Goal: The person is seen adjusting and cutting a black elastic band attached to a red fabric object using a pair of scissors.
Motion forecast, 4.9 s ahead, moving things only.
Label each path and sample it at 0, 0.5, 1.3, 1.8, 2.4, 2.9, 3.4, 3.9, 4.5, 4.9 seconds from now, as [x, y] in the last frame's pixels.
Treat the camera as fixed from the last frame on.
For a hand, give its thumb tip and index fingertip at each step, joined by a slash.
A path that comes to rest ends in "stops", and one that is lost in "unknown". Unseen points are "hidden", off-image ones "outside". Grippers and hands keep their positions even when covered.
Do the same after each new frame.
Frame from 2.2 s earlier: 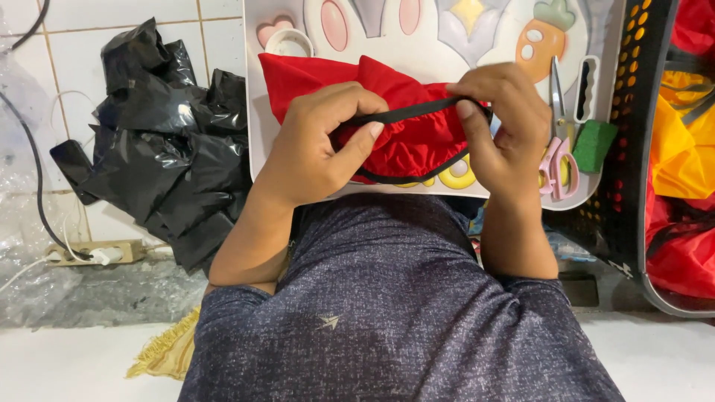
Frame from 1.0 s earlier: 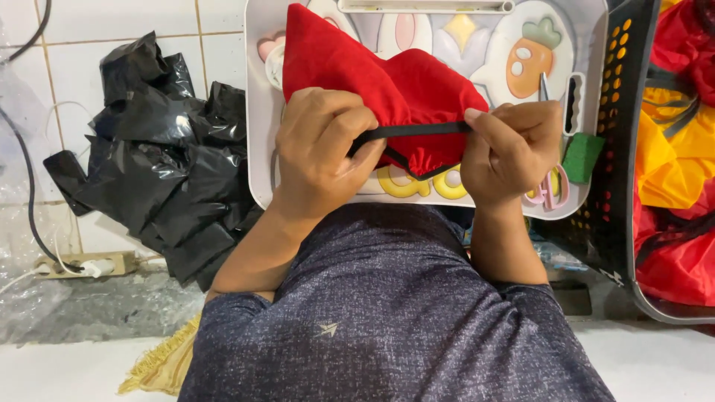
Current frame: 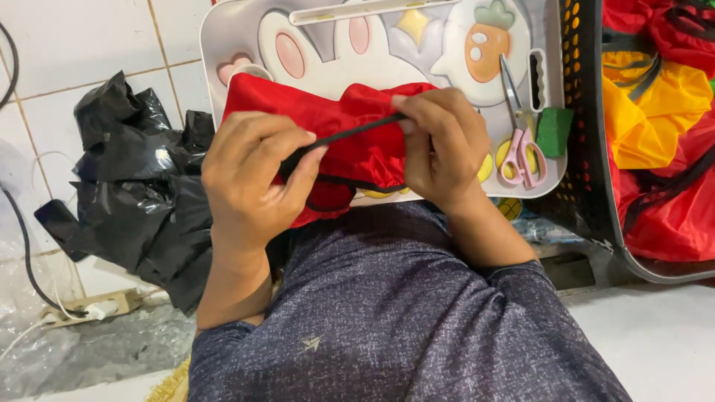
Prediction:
red fabric cover with black elastic trim: [341, 140] [345, 143] [361, 149] [382, 125] [380, 135] [383, 131] [385, 135] [390, 141] [395, 142] [399, 148]
left hand: [320, 146]/[308, 139] [314, 135]/[328, 140] [357, 128]/[347, 127] [378, 89]/[392, 79] [409, 105]/[416, 104] [412, 88]/[423, 92] [422, 98]/[432, 102] [427, 107]/[444, 107] [428, 104]/[443, 110] [436, 124]/[435, 119]
right hand: [405, 116]/[401, 101] [453, 87]/[449, 85] [437, 98]/[427, 96] [450, 85]/[445, 87] [445, 96]/[455, 86] [440, 92]/[438, 87] [444, 94]/[436, 98] [450, 101]/[454, 101] [456, 102]/[452, 95] [446, 108]/[444, 109]

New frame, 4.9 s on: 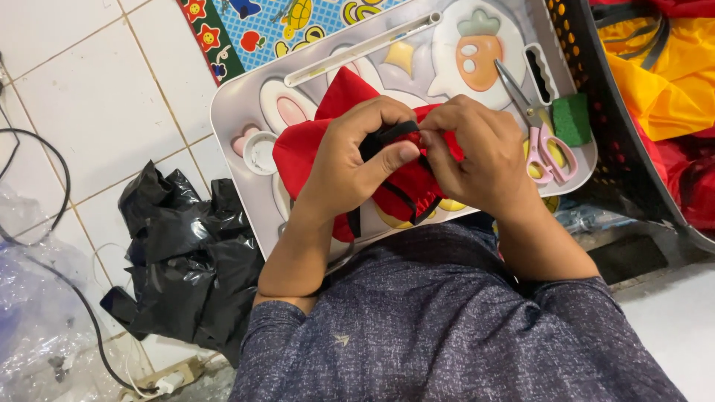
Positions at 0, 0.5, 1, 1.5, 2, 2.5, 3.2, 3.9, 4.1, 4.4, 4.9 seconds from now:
red fabric cover with black elastic trim: [389, 173] [392, 172] [409, 148] [391, 152] [360, 163] [351, 171] [352, 188] [353, 194] stops
pink-handled scissors: [532, 115] [532, 115] [532, 115] [535, 115] [536, 114] [535, 120] [461, 141] [454, 143] [457, 142] [475, 135] [463, 142]
left hand: [416, 144]/[417, 139] [416, 137]/[426, 133] [385, 117]/[388, 109] [380, 113]/[387, 108] [368, 115]/[375, 107] [361, 121]/[364, 104] [347, 116]/[363, 112] [352, 119]/[369, 107] [354, 118]/[369, 107] [348, 116]/[367, 107] [357, 124]/[376, 115]
right hand: [426, 127]/[424, 127] [433, 123]/[431, 117] [550, 91]/[556, 88] [540, 150]/[552, 139] [543, 164]/[557, 144] [548, 174]/[559, 154] [442, 215]/[460, 163] [449, 190]/[468, 164] [472, 173]/[464, 165] [449, 197]/[474, 161] [455, 187]/[477, 162]

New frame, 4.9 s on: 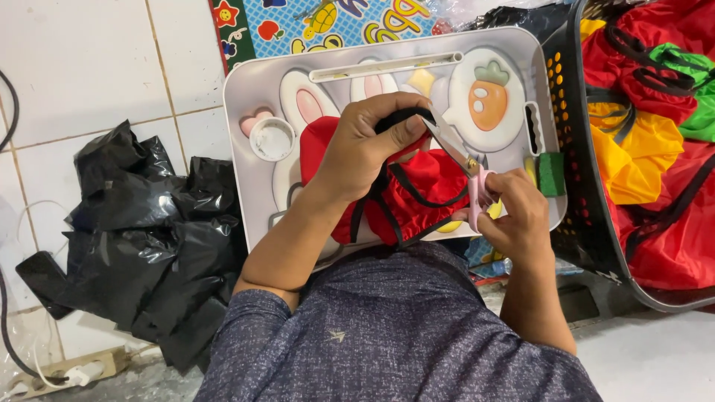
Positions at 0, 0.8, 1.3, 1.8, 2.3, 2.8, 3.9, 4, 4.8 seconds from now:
pink-handled scissors: [471, 165] [465, 169] [469, 166] [467, 166] [466, 166] [478, 156] [454, 164] stops
left hand: [419, 116]/[433, 114] [415, 115]/[430, 113] [417, 117]/[429, 117] [418, 120]/[430, 117] [419, 116]/[429, 113] [407, 102]/[420, 101] [409, 105]/[424, 97] stops
right hand: [456, 204]/[480, 184] [443, 215]/[473, 187] [467, 197]/[479, 192] [448, 211]/[477, 189] [453, 204]/[476, 188] [448, 212]/[473, 185] [437, 216]/[458, 185] [438, 216]/[456, 185] [443, 208]/[461, 187]

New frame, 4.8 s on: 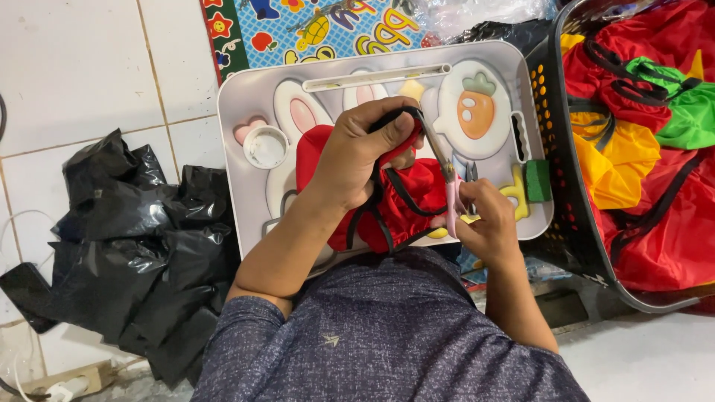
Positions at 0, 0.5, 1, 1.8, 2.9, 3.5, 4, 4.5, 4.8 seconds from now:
red fabric cover with black elastic trim: [387, 190] [386, 188] [383, 188] [387, 184] [383, 186] [385, 187] [384, 187] [401, 176] [402, 177]
pink-handled scissors: [448, 170] [460, 171] [445, 175] [457, 189] [459, 181] [472, 172] [470, 167] [506, 153] [501, 156]
left hand: [405, 115]/[418, 108] [407, 116]/[418, 112] [412, 117]/[418, 113] [415, 124]/[419, 119] [404, 116]/[413, 110] [401, 116]/[414, 109] [409, 129]/[420, 120] [425, 150]/[430, 141] [418, 146]/[431, 136]
right hand: [434, 213]/[451, 192] [438, 230]/[453, 197] [432, 228]/[445, 199] [448, 248]/[457, 214] [444, 224]/[465, 201] [452, 207]/[479, 198] [456, 202]/[476, 191] [508, 191]/[517, 191] [503, 197]/[514, 196]

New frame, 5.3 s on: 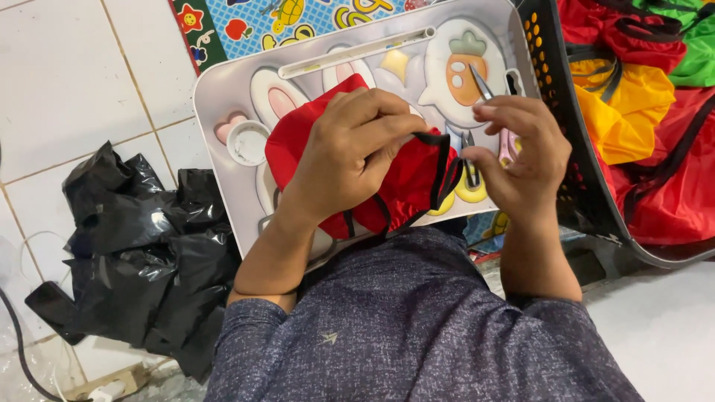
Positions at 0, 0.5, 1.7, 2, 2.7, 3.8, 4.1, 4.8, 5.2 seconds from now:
red fabric cover with black elastic trim: [374, 168] [381, 150] [375, 161] [379, 162] [383, 158] [387, 155] stops
left hand: [405, 136]/[424, 133] [396, 114]/[394, 110] [410, 142]/[415, 117] [410, 139]/[420, 131] [430, 158]/[438, 130] [418, 135]/[414, 123] [421, 139]/[413, 132] [412, 134]/[416, 120] [403, 136]/[398, 134]
right hand: [453, 152]/[487, 112] [478, 106]/[487, 115] [433, 118]/[440, 118] [439, 124]/[432, 123] [434, 134]/[437, 125] [444, 139]/[454, 125] [436, 144]/[436, 134] [499, 127]/[503, 123] [511, 167]/[523, 156]

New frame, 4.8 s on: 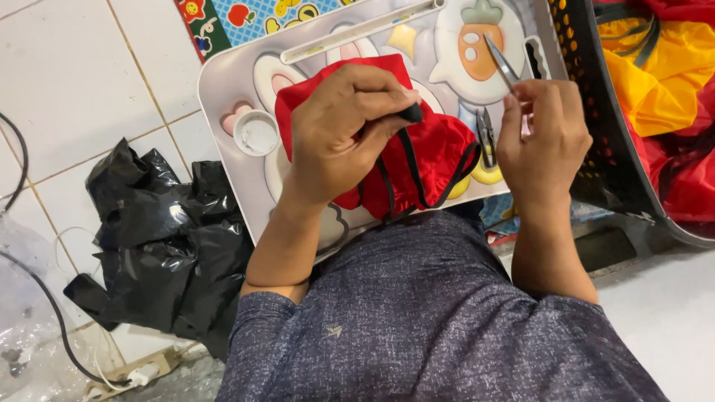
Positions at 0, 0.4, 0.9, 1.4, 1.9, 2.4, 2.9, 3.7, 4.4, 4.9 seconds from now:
red fabric cover with black elastic trim: [389, 147] [389, 145] [381, 148] [375, 151] [364, 156] [360, 155] stops
pink-handled scissors: [518, 89] [522, 89] [523, 87] [541, 101] [453, 158] [458, 159] [473, 155] [487, 154] [494, 152] [523, 138]
left hand: [411, 116]/[413, 102] [400, 120]/[393, 120] [389, 110]/[378, 106] [387, 107]/[380, 101] [378, 103]/[372, 102] [380, 110]/[379, 117] [372, 109]/[394, 120] [387, 117]/[381, 120] [382, 114]/[376, 127] [389, 113]/[374, 126]
right hand: [515, 99]/[519, 93] [532, 139]/[545, 126] [532, 138]/[544, 117] [512, 163]/[527, 136] [449, 223]/[471, 183] [461, 221]/[478, 178] [484, 191]/[501, 174] [492, 217]/[516, 178] [524, 206]/[548, 171] [517, 202]/[541, 162]

